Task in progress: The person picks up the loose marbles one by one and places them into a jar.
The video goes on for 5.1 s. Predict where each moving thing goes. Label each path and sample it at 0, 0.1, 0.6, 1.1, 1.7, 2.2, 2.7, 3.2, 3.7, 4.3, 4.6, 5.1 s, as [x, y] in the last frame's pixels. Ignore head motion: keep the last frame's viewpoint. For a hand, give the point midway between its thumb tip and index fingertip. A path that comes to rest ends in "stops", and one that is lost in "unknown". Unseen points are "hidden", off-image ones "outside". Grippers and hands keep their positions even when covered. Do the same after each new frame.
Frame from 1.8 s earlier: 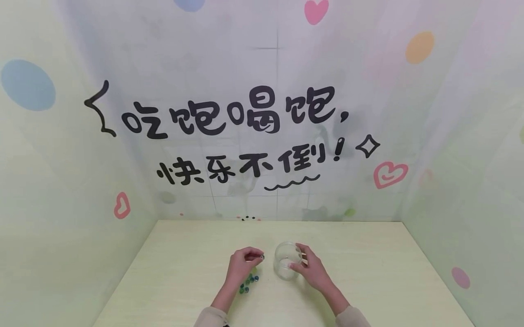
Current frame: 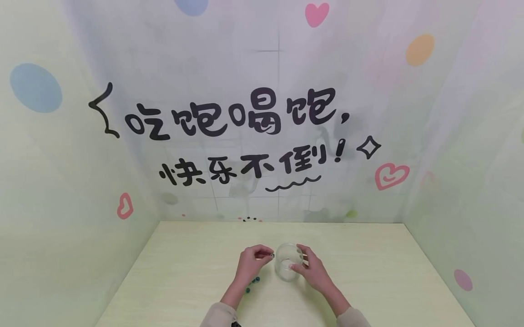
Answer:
dark blue marble: [273, 255] [273, 255] [277, 255] [280, 256] [282, 256] [284, 257] stops
left hand: [266, 254] [266, 254] [269, 255] [272, 254] [274, 254] [275, 254] [273, 253] [268, 253] [262, 254] [254, 256] [250, 256] [247, 259]

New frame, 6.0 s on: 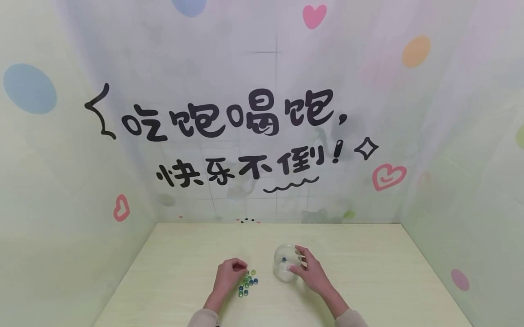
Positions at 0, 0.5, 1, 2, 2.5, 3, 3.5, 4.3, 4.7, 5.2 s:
pale clear marble: [247, 272] [247, 272] [248, 272] [247, 268] [248, 266] [250, 263] [253, 261] [269, 256] [274, 257] [279, 257]
left hand: [240, 268] [241, 270] [241, 270] [240, 269] [241, 266] [243, 263] [246, 260] [262, 254] [267, 255] [272, 255]

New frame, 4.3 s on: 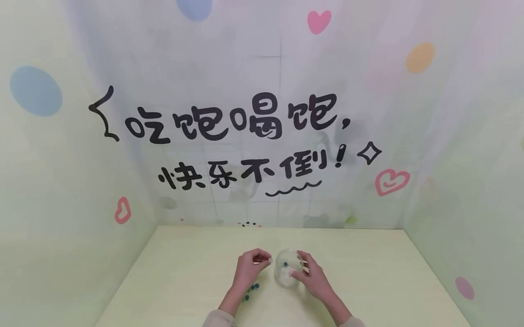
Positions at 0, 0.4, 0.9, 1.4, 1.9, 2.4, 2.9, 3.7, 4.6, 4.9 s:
pale clear marble: [270, 261] [275, 261] [281, 262] hidden hidden hidden hidden hidden hidden hidden
yellow-green marble: [254, 277] [254, 277] [254, 277] [254, 277] [254, 277] [254, 277] [254, 275] [259, 268] [276, 261] hidden
left hand: [263, 259] [269, 260] [274, 260] [268, 258] [254, 263] [248, 270] [248, 274] [253, 267] [268, 259] [248, 262]

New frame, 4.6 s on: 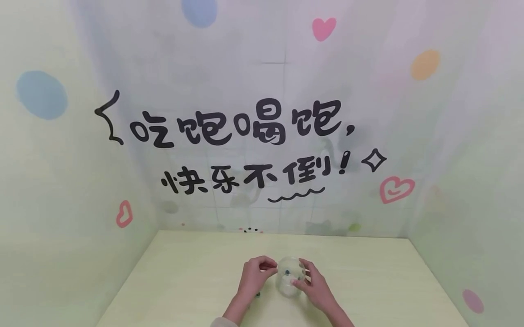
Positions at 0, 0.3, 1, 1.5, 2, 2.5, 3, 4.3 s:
yellow-green marble: hidden hidden [245, 296] [245, 296] [245, 296] [241, 293] [238, 290] [237, 283]
dark blue marble: [243, 301] [243, 301] [243, 301] [243, 301] [243, 301] [241, 297] [240, 295] [244, 285]
left hand: [270, 267] [249, 269] [234, 291] [234, 305] [234, 306] [234, 305] [231, 305] [231, 299]

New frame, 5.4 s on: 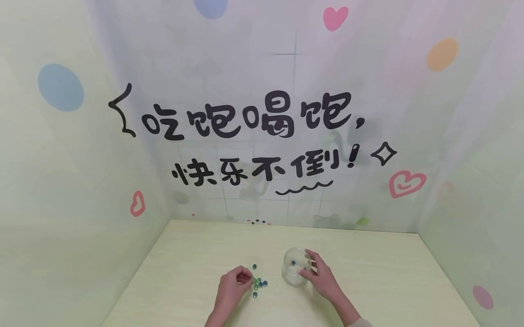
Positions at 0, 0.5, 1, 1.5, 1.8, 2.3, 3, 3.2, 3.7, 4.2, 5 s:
teal glass marble: [253, 280] [260, 272] [271, 266] [281, 262] [289, 262] [291, 263] [292, 273] [292, 276] [292, 283] stops
left hand: [245, 279] [253, 272] [263, 267] [274, 263] [281, 262] [284, 261] [252, 260] [244, 262] [239, 266] [234, 268] [239, 268]

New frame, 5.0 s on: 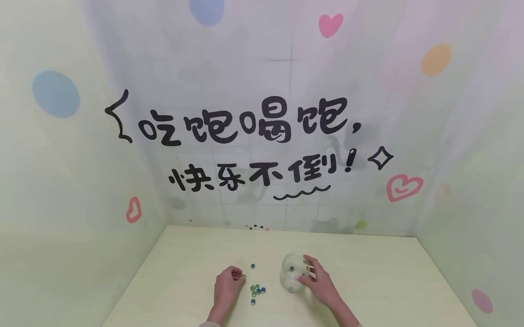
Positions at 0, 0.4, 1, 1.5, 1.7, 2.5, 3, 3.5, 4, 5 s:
yellow-green marble: [244, 276] [243, 277] [244, 277] [244, 277] [244, 277] [248, 272] [252, 269] [255, 267] [263, 266] [275, 265]
left hand: [237, 275] [237, 274] [237, 275] [237, 274] [238, 274] [242, 271] [246, 268] [249, 266] [256, 264] [268, 263]

